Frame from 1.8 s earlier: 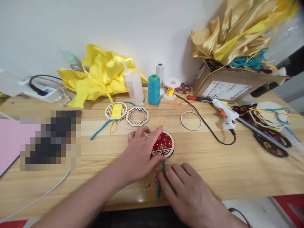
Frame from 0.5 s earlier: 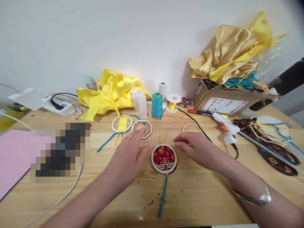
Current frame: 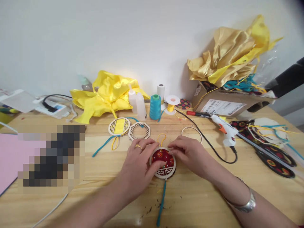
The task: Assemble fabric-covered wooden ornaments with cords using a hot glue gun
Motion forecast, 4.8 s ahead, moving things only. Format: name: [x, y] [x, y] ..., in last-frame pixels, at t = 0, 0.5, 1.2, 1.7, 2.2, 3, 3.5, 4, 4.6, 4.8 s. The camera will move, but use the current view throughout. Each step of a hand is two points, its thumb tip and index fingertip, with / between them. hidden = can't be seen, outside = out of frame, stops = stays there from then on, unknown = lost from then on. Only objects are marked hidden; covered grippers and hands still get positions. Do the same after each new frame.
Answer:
left hand: [162, 160]/[160, 146] [161, 184]/[157, 147] [163, 183]/[158, 150] [164, 181]/[159, 151] [162, 178]/[159, 150] [163, 179]/[158, 151] [163, 177]/[159, 154] [161, 175]/[159, 154] [162, 174]/[159, 153] [162, 173]/[159, 152]
right hand: [172, 150]/[168, 151] [172, 174]/[166, 153] [173, 175]/[166, 151] [172, 174]/[167, 152] [170, 173]/[165, 151] [170, 172]/[166, 155] [169, 172]/[166, 157] [171, 160]/[170, 154] [176, 147]/[180, 162] [177, 148]/[181, 162]

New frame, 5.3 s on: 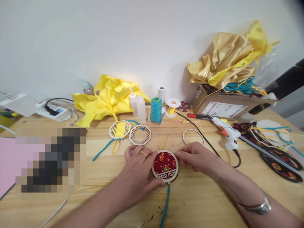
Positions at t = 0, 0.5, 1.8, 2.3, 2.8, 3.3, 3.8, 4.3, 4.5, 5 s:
left hand: [165, 180]/[163, 156] [167, 183]/[164, 157] [158, 158]/[162, 153] [154, 163]/[161, 157] [157, 159]/[162, 155] [160, 165]/[164, 160] [160, 165]/[165, 156] [160, 164]/[164, 155] [158, 162]/[156, 138] [159, 162]/[154, 142]
right hand: [176, 155]/[184, 165] [173, 157]/[178, 163] [173, 160]/[172, 163] [174, 162]/[171, 165] [173, 159]/[173, 163] [173, 159]/[174, 163] [173, 158]/[176, 163] [172, 158]/[177, 163] [172, 157]/[178, 161] [173, 155]/[177, 159]

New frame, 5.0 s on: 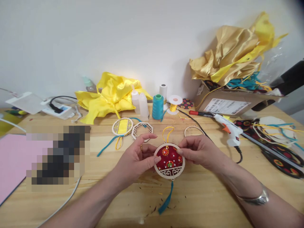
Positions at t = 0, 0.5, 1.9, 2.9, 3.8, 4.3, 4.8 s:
round wooden ornament with red and black fabric and cords: [169, 161] [167, 164] [170, 158] [165, 149] [166, 151] [165, 149] [164, 150]
left hand: [161, 157]/[156, 139] [161, 158]/[156, 139] [163, 160]/[166, 145] [157, 151]/[158, 137] [159, 155]/[159, 139] [156, 152]/[153, 132] [152, 152]/[156, 148]
right hand: [175, 150]/[179, 155] [174, 154]/[176, 159] [176, 148]/[179, 152] [178, 139]/[181, 153] [175, 149]/[183, 157] [177, 149]/[182, 157] [180, 152]/[176, 152]

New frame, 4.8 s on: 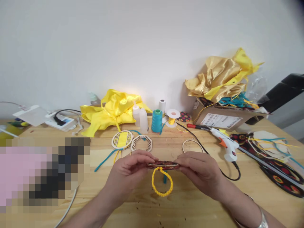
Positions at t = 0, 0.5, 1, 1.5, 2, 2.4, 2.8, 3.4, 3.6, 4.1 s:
round wooden ornament with red and black fabric and cords: [163, 165] [162, 166] [163, 166] [162, 166] [168, 174] [169, 175] [168, 173] [164, 178] [163, 177] [153, 161]
left hand: [151, 168]/[156, 163] [151, 167]/[155, 166] [149, 167]/[155, 167] [145, 166]/[154, 168] [149, 174]/[164, 178] [151, 178]/[166, 181] [145, 163]/[149, 146] [164, 181]/[166, 166] [163, 178]/[165, 163] [153, 161]/[154, 151]
right hand: [179, 167]/[175, 167] [181, 167]/[174, 162] [181, 167]/[176, 162] [182, 160]/[176, 154] [177, 158]/[177, 171] [175, 162]/[179, 168] [174, 161]/[179, 167] [171, 168]/[174, 176] [171, 167]/[172, 176] [246, 156]/[247, 166]

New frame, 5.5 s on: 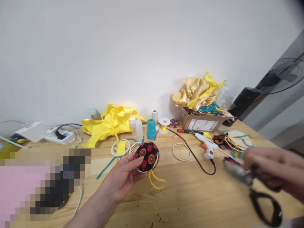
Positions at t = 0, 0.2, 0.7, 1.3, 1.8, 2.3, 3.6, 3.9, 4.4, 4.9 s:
black-handled scissors: hidden [188, 195] [181, 187] [169, 156] [165, 162] [165, 161] [165, 160] [166, 160] stops
left hand: [145, 158]/[147, 152] [142, 158]/[143, 151] [143, 157]/[141, 150] stops

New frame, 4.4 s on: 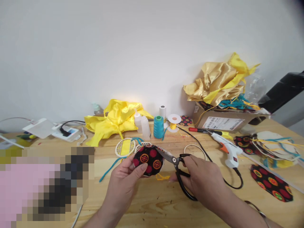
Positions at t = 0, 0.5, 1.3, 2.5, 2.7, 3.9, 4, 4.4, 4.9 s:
round wooden ornament with red and black fabric and cords: [149, 160] [149, 161] [153, 164] [155, 167] [156, 167] [155, 167] [155, 167] [156, 169] [156, 170]
left hand: [148, 162]/[147, 151] [148, 163]/[147, 152] [152, 166]/[152, 154] [154, 169]/[154, 155] [154, 169]/[154, 155] [154, 168]/[155, 156] [155, 169]/[155, 156] [156, 171]/[157, 159] [156, 171]/[157, 159]
right hand: [173, 172]/[185, 168] [173, 170]/[185, 168] [173, 170]/[185, 167] [177, 169]/[188, 166] [178, 168]/[189, 166] [181, 167]/[191, 166] [180, 169]/[191, 166] [179, 171]/[189, 165] [179, 166]/[191, 165]

